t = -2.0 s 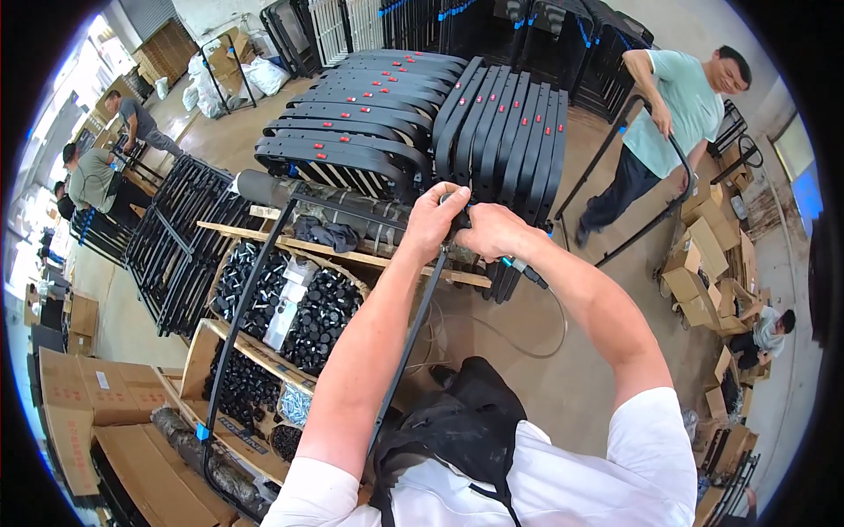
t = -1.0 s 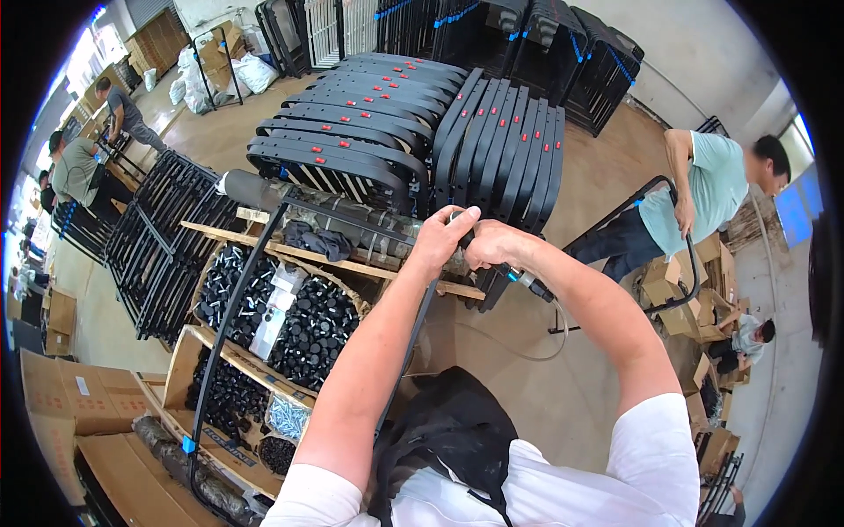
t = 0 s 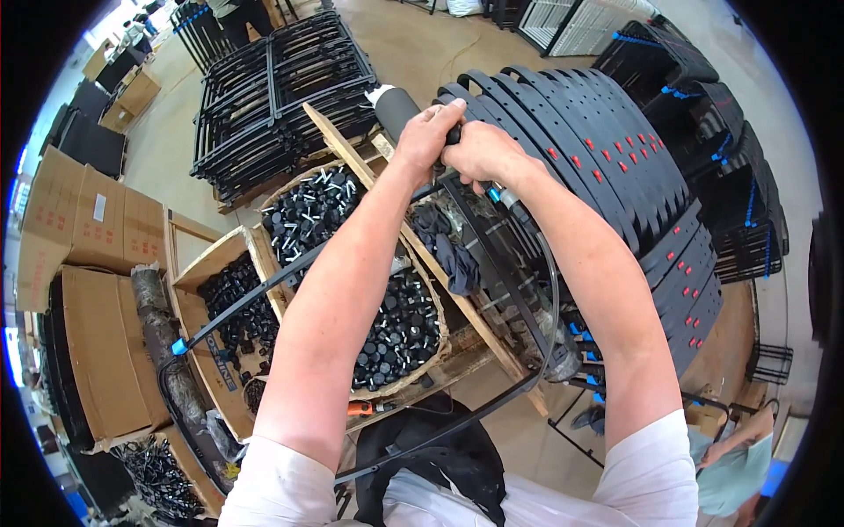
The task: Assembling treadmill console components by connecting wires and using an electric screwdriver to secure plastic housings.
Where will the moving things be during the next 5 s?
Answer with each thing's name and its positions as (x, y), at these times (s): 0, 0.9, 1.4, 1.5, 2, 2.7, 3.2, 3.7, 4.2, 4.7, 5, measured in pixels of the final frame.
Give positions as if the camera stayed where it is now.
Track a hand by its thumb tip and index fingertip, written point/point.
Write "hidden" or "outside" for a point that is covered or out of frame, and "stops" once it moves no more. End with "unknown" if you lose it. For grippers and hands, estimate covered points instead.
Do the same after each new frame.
black pneumatic drill with air hose: (452, 136) (454, 142) (366, 172) (313, 202) (244, 252) (251, 251) (244, 264) (337, 438) (374, 495) stops
left hand: (461, 102)/(463, 123) (460, 107)/(465, 125) (358, 136)/(371, 149) (304, 166)/(320, 177) (229, 224)/(245, 236) (237, 232)/(251, 240) (228, 235)/(246, 239) (327, 448)/(344, 424) (372, 500)/(384, 488) (379, 500)/(387, 487) (378, 496)/(386, 487)
right hand: (456, 159)/(465, 171) (456, 170)/(461, 175) (353, 209)/(383, 208) (302, 235)/(334, 229) (243, 276)/(268, 279) (258, 283)/(273, 285) (262, 289)/(267, 281) (342, 463)/(374, 449) (381, 511)/(412, 508) (387, 506)/(407, 491) (390, 505)/(404, 487)

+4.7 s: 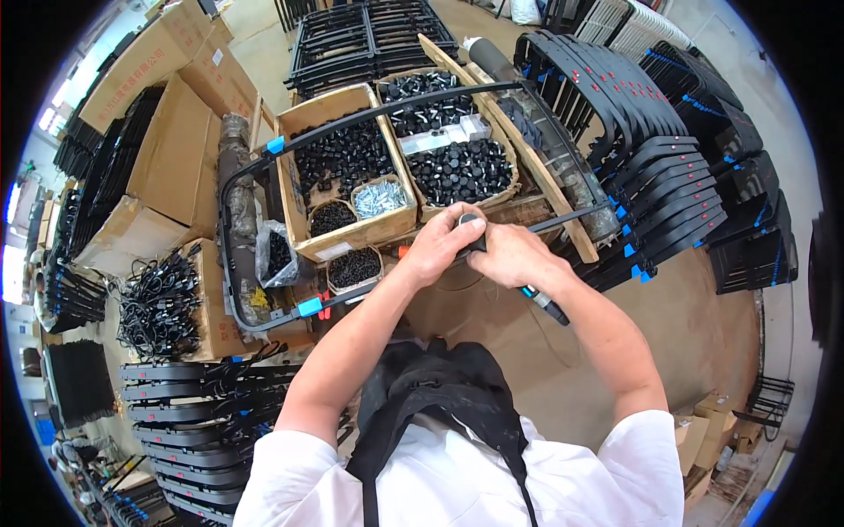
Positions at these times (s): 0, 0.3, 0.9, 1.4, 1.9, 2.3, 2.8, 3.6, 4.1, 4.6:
black pneumatic drill with air hose: (473, 237) (470, 242) (479, 244) (422, 205) (299, 212) (301, 208) (299, 205) (297, 205) (294, 209) (309, 206)
left hand: (480, 223)/(484, 223) (476, 227)/(481, 228) (487, 228)/(493, 231) (411, 185)/(400, 187) (290, 190)/(291, 206) (294, 185)/(296, 200) (294, 188)/(286, 207) (293, 188)/(281, 207) (293, 193)/(280, 209) (307, 188)/(296, 208)
right hand: (476, 259)/(493, 258) (478, 262)/(488, 258) (483, 272)/(500, 274) (420, 224)/(423, 193) (310, 229)/(301, 200) (311, 223)/(307, 194) (307, 222)/(302, 187) (309, 218)/(300, 200) (307, 225)/(298, 205) (321, 221)/(318, 193)

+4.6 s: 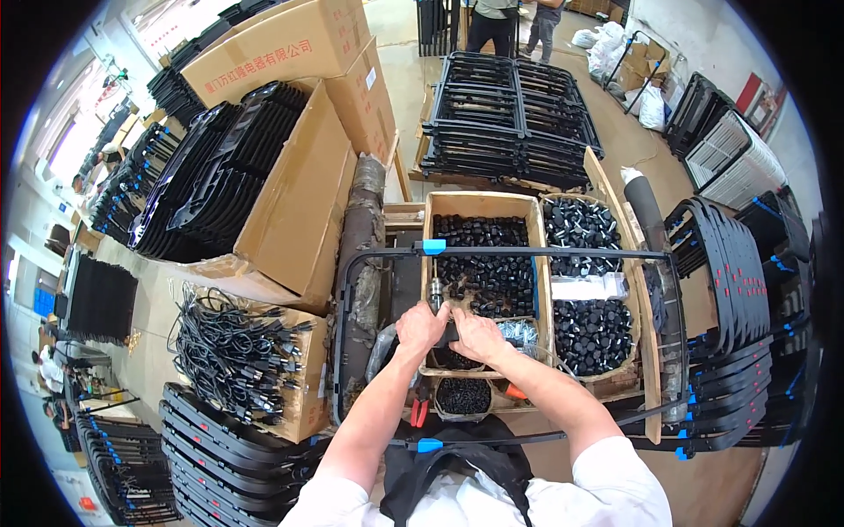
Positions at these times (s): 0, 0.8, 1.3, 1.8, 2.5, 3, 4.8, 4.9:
black pneumatic drill with air hose: (443, 321) (443, 317) (443, 309) (433, 310) (433, 316) (440, 416) (422, 470) (423, 469)
left hand: (449, 304)/(426, 313) (447, 298)/(424, 308) (448, 293)/(423, 301) (444, 294)/(417, 300) (442, 306)/(415, 311) (448, 409)/(443, 410) (422, 456)/(419, 456) (423, 456)/(420, 456)
right hand: (452, 344)/(458, 313) (450, 339)/(457, 308) (450, 334)/(456, 298) (445, 335)/(444, 306) (446, 344)/(445, 318) (457, 453)/(456, 418) (432, 491)/(435, 463) (433, 491)/(434, 464)

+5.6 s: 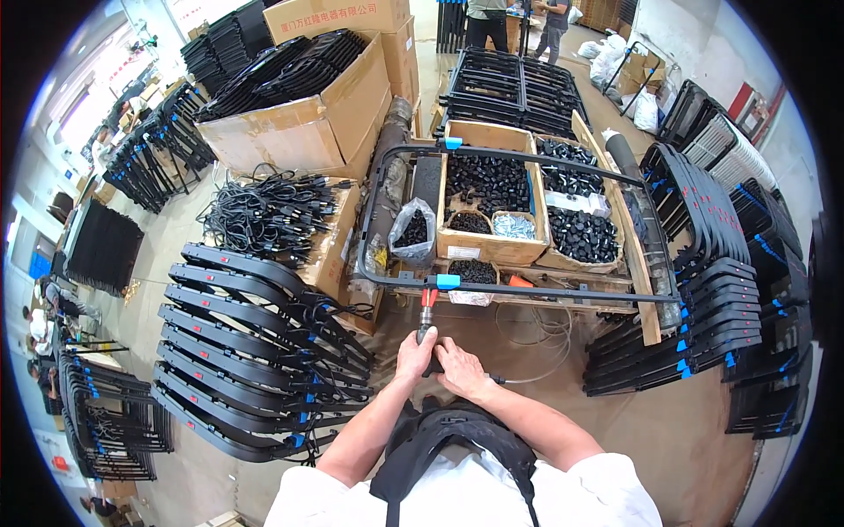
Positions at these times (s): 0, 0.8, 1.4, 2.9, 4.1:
black pneumatic drill with air hose: (430, 350) (448, 352) (450, 346) (523, 354) (609, 300)
left hand: (432, 330)/(428, 339) (449, 334)/(444, 342) (452, 326)/(447, 335) (499, 348)/(496, 348) (575, 205)/(572, 206)
right hand: (438, 376)/(438, 351) (454, 378)/(460, 346) (459, 372)/(463, 335) (521, 382)/(528, 360) (603, 277)/(600, 274)

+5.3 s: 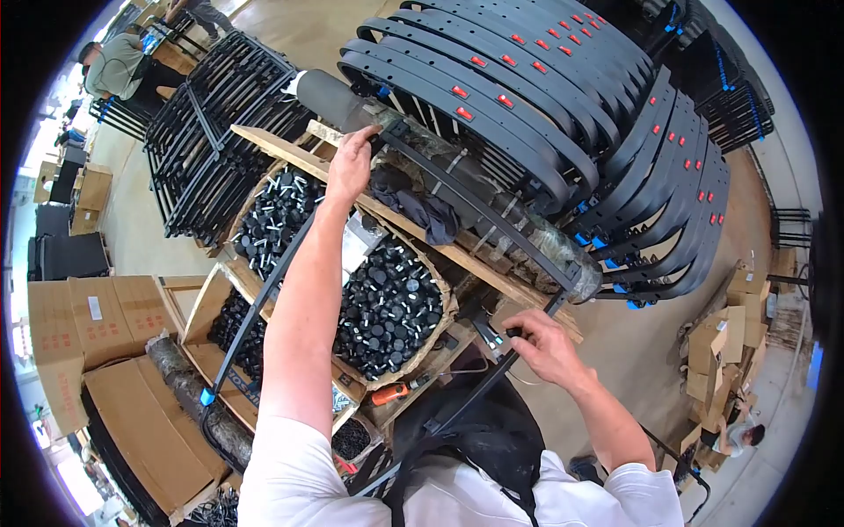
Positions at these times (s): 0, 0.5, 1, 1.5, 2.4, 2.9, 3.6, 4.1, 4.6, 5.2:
black plastic end cap: (514, 332) (583, 309) (568, 297) (579, 290) hidden hidden hidden hidden hidden hidden
left hand: (377, 142)/(381, 128) (371, 139)/(376, 127) (379, 135)/(376, 128) (379, 136)/(380, 127) (380, 137)/(383, 125) (380, 137)/(381, 119) (374, 129)/(341, 110) (395, 138)/(371, 143) (359, 155)/(347, 155) (294, 217)/(290, 208)
right hand: (518, 344)/(510, 327) (583, 321)/(585, 302) (571, 310)/(575, 293) (569, 297)/(583, 282) (584, 314)/(589, 303) (571, 306)/(583, 292) (567, 298)/(585, 297) (572, 299)/(590, 298) (569, 299)/(587, 295) (569, 299)/(586, 290)

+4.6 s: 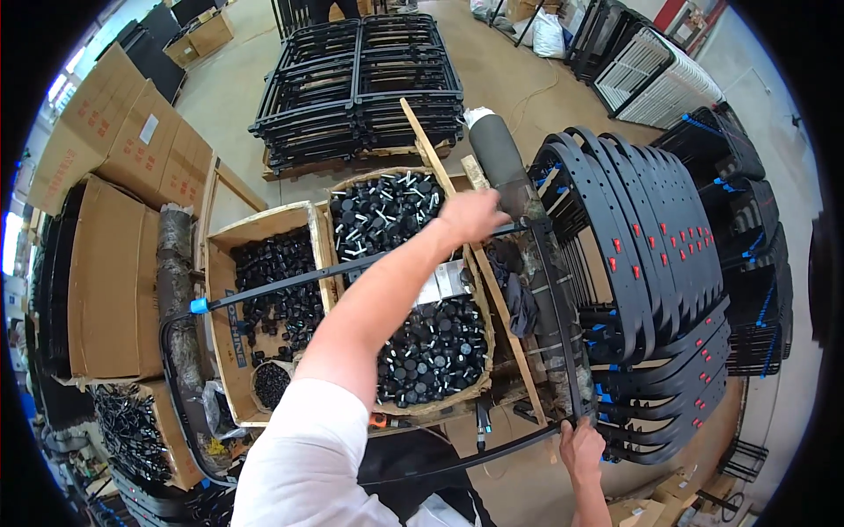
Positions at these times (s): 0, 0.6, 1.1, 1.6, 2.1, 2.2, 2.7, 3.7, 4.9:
black knob with threaded stud: hidden hidden (362, 340) (304, 406) (333, 483) (331, 481) (348, 481) hidden hidden
black knob with threaded stud: hidden hidden (385, 358) (354, 302) (329, 251) (324, 251) hidden hidden hidden
left hand: (489, 215)/(476, 205) (390, 217)/(392, 206) (362, 336)/(361, 325) (304, 411)/(317, 400) (328, 484)/(329, 470) (327, 483)/(327, 468) (348, 490)/(341, 475) (394, 491)/(400, 475) (397, 484)/(397, 465)
right hand: (564, 424)/(577, 428) (569, 424)/(583, 424) (388, 382)/(392, 346) (359, 315)/(349, 297) (337, 255)/(324, 247) (331, 257)/(323, 246) (312, 261)/(328, 257) (317, 254)/(319, 236) (331, 261)/(338, 237)

